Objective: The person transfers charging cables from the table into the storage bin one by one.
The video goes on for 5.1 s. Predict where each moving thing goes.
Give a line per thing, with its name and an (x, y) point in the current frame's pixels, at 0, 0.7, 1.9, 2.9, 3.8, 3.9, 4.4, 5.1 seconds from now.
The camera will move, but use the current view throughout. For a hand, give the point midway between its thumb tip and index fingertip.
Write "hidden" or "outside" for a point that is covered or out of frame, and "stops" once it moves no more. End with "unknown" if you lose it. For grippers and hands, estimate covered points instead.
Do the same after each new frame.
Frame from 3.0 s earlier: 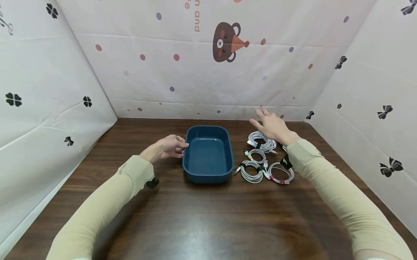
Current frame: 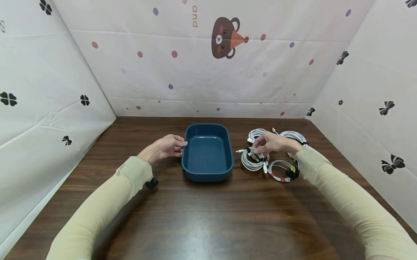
grey-white coiled cable with black ties: (253, 160) (253, 152) (243, 140) (230, 133) (218, 131) (217, 131) (212, 130) (206, 132)
right hand: (257, 152) (257, 144) (249, 132) (237, 126) (224, 124) (223, 124) (219, 124) (213, 125)

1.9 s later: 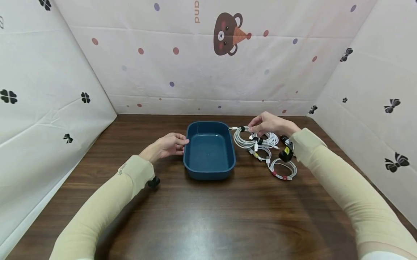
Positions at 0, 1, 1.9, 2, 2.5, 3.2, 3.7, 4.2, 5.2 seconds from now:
grey-white coiled cable with black ties: (246, 138) (233, 132) (220, 129) (219, 129) (214, 128) (208, 130) (204, 132) (201, 135) (205, 143)
right hand: (251, 130) (239, 124) (226, 122) (225, 122) (221, 122) (215, 123) (211, 125) (208, 127) (213, 123)

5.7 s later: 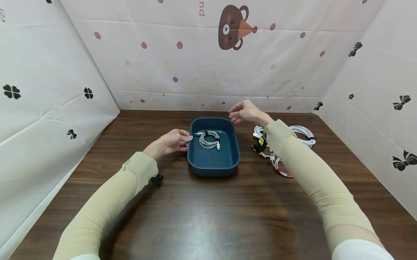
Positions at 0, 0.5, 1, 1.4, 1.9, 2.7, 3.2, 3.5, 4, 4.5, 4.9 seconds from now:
small white coiled cable with yellow tie: (264, 152) (264, 152) (264, 152) (264, 152) (267, 150) (266, 149) (265, 146) (263, 142) (259, 137) (256, 133) (253, 131)
right hand: (231, 114) (246, 118) (262, 130) (270, 139) (271, 147) (273, 146) (272, 142) (270, 139) (266, 134) (262, 131) (260, 129)

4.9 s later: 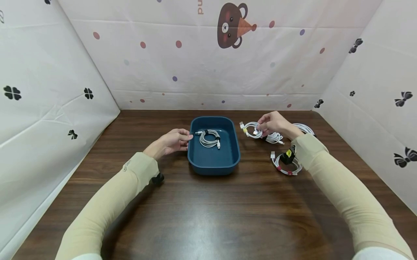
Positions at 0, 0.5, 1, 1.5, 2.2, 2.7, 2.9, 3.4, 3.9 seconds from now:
small white coiled cable with yellow tie: (252, 130) (248, 128) (243, 128) (239, 125) (231, 123) (226, 122) (225, 122) (222, 122) (219, 122)
right hand: (260, 127) (256, 125) (250, 125) (246, 123) (239, 120) (233, 119) (231, 118) (228, 119) (226, 118)

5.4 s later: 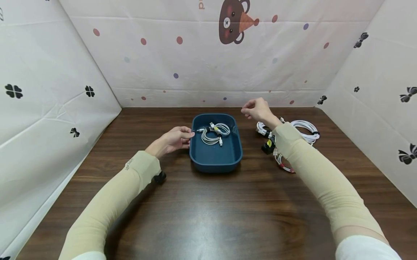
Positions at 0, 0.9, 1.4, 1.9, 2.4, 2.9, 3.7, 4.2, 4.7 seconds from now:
right hand: (244, 110) (275, 116) (278, 123) (278, 126) (278, 126) (278, 127) (275, 123) (274, 120) (273, 119)

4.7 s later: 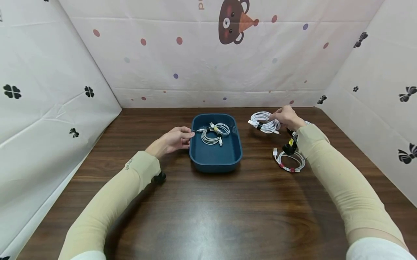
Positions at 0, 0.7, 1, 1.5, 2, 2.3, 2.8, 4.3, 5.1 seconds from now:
large white coiled cable with black strap: (264, 122) (264, 121) (264, 120) (263, 119) (258, 120) (255, 121) (252, 122) (236, 126) (227, 130)
right hand: (273, 119) (272, 116) (271, 115) (270, 114) (265, 115) (262, 115) (258, 116) (242, 119) (232, 122)

